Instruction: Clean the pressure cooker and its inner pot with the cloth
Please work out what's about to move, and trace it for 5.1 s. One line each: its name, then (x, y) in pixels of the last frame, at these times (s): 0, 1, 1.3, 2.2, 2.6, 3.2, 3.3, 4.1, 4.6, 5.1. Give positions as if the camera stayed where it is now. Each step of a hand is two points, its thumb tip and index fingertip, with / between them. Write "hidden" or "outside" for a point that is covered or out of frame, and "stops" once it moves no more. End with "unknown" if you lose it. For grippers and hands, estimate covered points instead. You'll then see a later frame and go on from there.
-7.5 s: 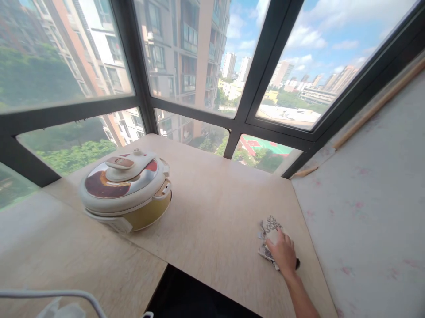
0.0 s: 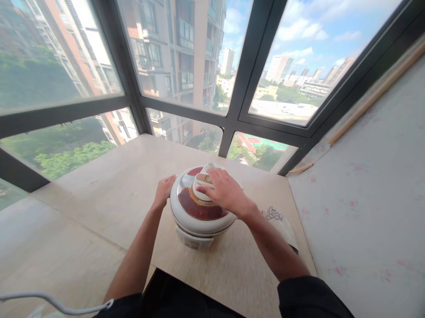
white and gold pressure cooker body: (203, 225) (203, 225) (202, 225) (201, 225) (201, 225) (200, 217) (201, 213) stops
white and maroon cooker lid: (205, 196) (204, 195) (204, 194) (203, 196) (203, 196) (214, 179) (222, 174) (255, 179) (247, 181) (244, 181)
right hand: (196, 186)/(204, 176) (194, 185)/(201, 181) (192, 185)/(199, 177) (194, 180)/(203, 170) (194, 180)/(203, 172) (215, 156)/(219, 159) (225, 151)/(228, 156) (256, 168)/(260, 168) (247, 171)/(252, 170) (242, 171)/(245, 169)

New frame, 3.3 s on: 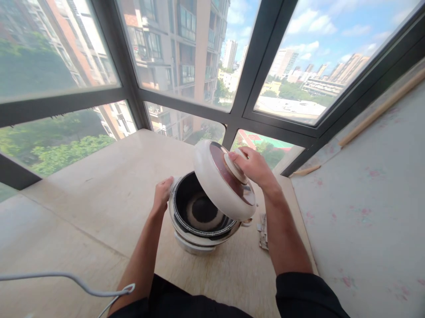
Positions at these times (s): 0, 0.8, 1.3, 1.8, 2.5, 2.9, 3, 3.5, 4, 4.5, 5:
white and maroon cooker lid: (226, 178) (259, 181) (249, 182) stops
left hand: (174, 179)/(171, 186) (175, 179)/(175, 184) (174, 178)/(175, 183) (174, 178)/(174, 183) (174, 178)/(175, 183) (174, 178)/(173, 185) (174, 178)/(172, 185) (174, 178)/(171, 186) (172, 180)/(168, 189) (171, 180)/(170, 188) (165, 184)/(166, 190)
right hand: (230, 153)/(233, 158) (260, 169)/(264, 169) (250, 171)/(255, 171) (245, 171)/(248, 169) (246, 177)/(249, 170) (246, 193)/(243, 195) (247, 194)/(241, 201) (246, 202)/(241, 205) (249, 203)/(248, 198) (245, 210)/(247, 199) (242, 211)/(240, 207)

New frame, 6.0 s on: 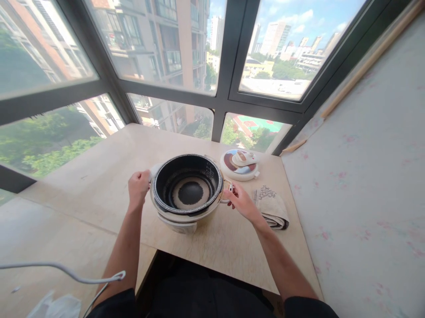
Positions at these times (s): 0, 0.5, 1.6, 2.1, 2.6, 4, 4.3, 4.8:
beige patterned cloth: (271, 207) (271, 207) (271, 207) (271, 207) (271, 207) (270, 196) (276, 197) (306, 189)
black inner pot: (187, 184) (187, 184) (196, 169) (286, 205) (277, 258) (255, 229) (256, 227) (260, 217)
left hand: (147, 171)/(148, 177) (138, 180)/(145, 178) (136, 167)/(146, 159) (228, 208)/(231, 193) (244, 250)/(240, 242) (234, 244)/(225, 228) (243, 246)/(228, 226) (245, 233)/(230, 215)
right hand: (225, 188)/(225, 185) (222, 174)/(219, 171) (251, 155)/(246, 144) (344, 190)/(333, 177) (315, 249)/(314, 240) (264, 198)/(276, 194) (275, 196)/(282, 188) (305, 190)/(319, 175)

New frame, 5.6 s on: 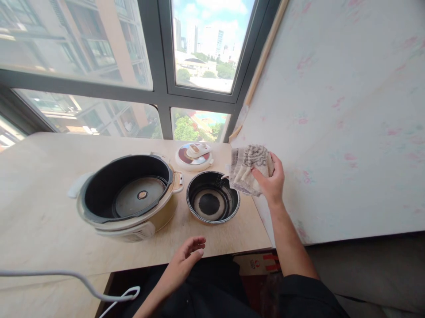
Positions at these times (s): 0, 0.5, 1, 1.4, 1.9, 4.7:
beige patterned cloth: (249, 170) (216, 172) (175, 172) (152, 174) (160, 171) (113, 210)
white and gold pressure cooker body: (127, 198) (127, 198) (127, 198) (127, 198) (127, 198) (152, 200)
left hand: (204, 249)/(205, 240) (192, 224)/(187, 199) (196, 191)/(182, 170) (149, 180)/(159, 173) (148, 178)/(156, 177) (81, 179)/(88, 176)
right hand: (253, 168)/(268, 152) (222, 171)/(236, 148) (180, 189)/(191, 150) (166, 172)/(168, 154) (168, 177)/(167, 168) (133, 214)/(118, 207)

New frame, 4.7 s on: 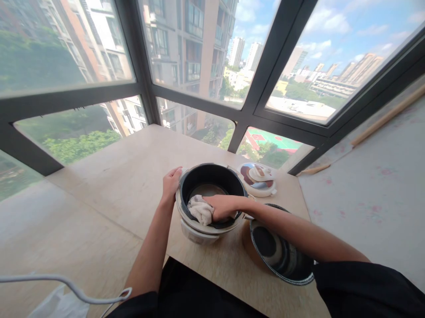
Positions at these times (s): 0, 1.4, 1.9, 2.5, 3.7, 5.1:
beige patterned cloth: (201, 209) (204, 213) (225, 192) (198, 196) (227, 198) (213, 195)
right hand: (211, 219)/(201, 206) (210, 217)/(196, 216) (219, 195)/(218, 200) (194, 198)/(190, 197) (221, 199)/(221, 198) (201, 187)/(207, 184)

